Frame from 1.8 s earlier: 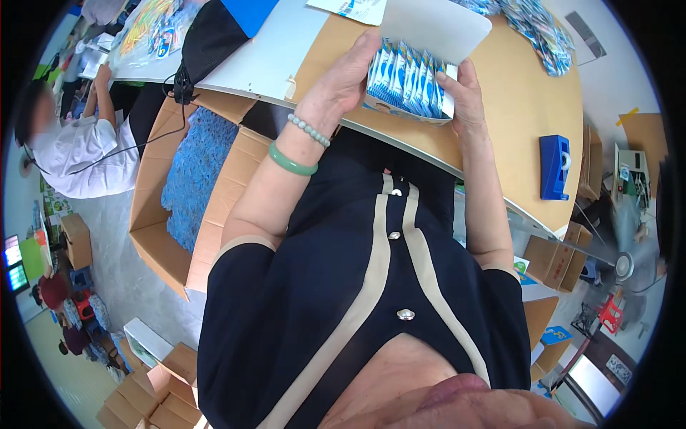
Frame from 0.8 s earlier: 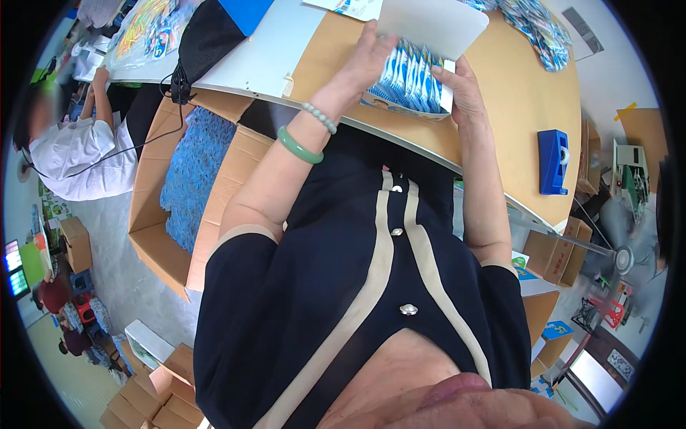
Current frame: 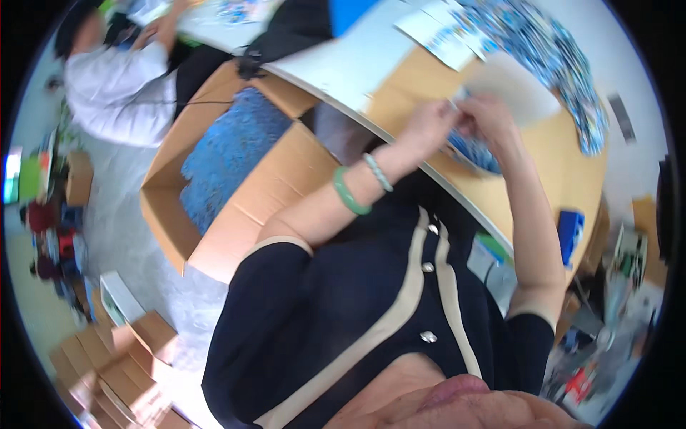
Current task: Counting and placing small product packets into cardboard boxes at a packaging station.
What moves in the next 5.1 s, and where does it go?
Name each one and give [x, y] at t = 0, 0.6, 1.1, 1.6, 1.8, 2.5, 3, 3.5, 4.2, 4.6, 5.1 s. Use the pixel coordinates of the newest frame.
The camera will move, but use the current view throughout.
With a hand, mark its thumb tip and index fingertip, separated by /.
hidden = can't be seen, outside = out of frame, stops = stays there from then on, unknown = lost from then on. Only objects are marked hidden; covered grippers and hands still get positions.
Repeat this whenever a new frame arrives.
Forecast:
small white and blue product box with packets: [479, 139] [477, 160] [472, 172] [481, 166] [480, 167] [488, 137] [483, 129] [489, 135] [492, 141] stops
left hand: [459, 110]/[459, 122] [459, 130]/[454, 134] [465, 144]/[452, 138] [462, 149]/[452, 146] [466, 140]/[455, 142] [462, 122]/[459, 110] [471, 110]/[472, 91] [477, 100]/[486, 90] [465, 153]/[491, 133] [474, 151]/[501, 139] [478, 143]/[496, 137]
right hand: [457, 101]/[458, 113] [461, 115]/[460, 121] [471, 127]/[474, 123] [475, 125]/[478, 121] [469, 123]/[474, 119] [467, 112]/[463, 101] [529, 136]/[540, 125] [514, 137]/[517, 116] [502, 175]/[506, 139] [496, 166]/[504, 142] [497, 178]/[503, 157]

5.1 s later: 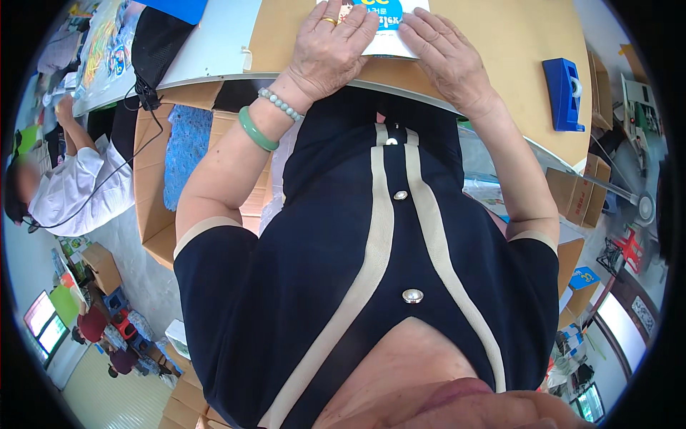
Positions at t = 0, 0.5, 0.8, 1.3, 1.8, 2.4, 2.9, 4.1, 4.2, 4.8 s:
small white and blue product box with packets: [384, 24] [378, 31] [370, 31] [369, 34] [371, 34] [385, 11] [421, 2] outside outside [418, 4]
left hand: [363, 34]/[378, 13] [373, 56]/[371, 13] [360, 38]/[354, 0] [353, 43]/[359, 9] [355, 54]/[369, 15] [385, 53]/[381, 16] [413, 32]/[410, 2] [425, 24]/outside [427, 25]/outside [409, 30]/[409, 3]
right hand: [416, 62]/[404, 32] [390, 55]/[382, 16] [393, 41]/[379, 14] [390, 48]/[378, 16] [402, 58]/[388, 27] [413, 45]/[401, 12] [590, 111]/[600, 111] [584, 123]/[582, 124] [583, 124]/[582, 125] [574, 124]/[570, 125]

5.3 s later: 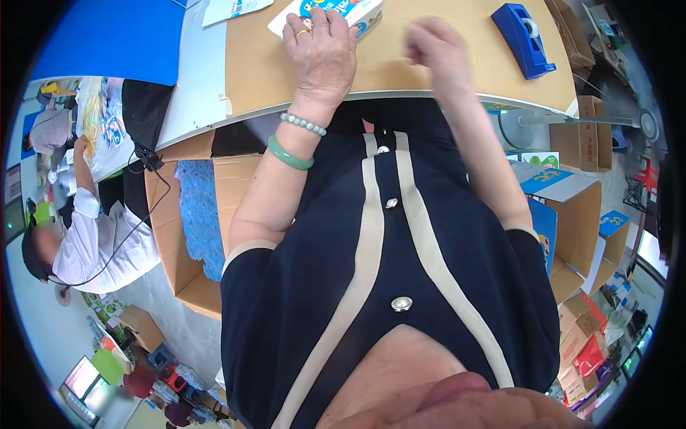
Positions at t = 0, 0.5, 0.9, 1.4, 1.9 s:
small white and blue product box with packets: [332, 13] [320, 18] [326, 14] [380, 18] [500, 71]
left hand: [352, 32]/[336, 14] [339, 46]/[334, 30] [353, 34]/[345, 25] [390, 30]/[380, 13] [483, 95]/[463, 31]
right hand: [414, 30]/[412, 35] [347, 29]/[353, 33] [361, 34]/[372, 34] [346, 10]/outside [485, 117]/[486, 68]

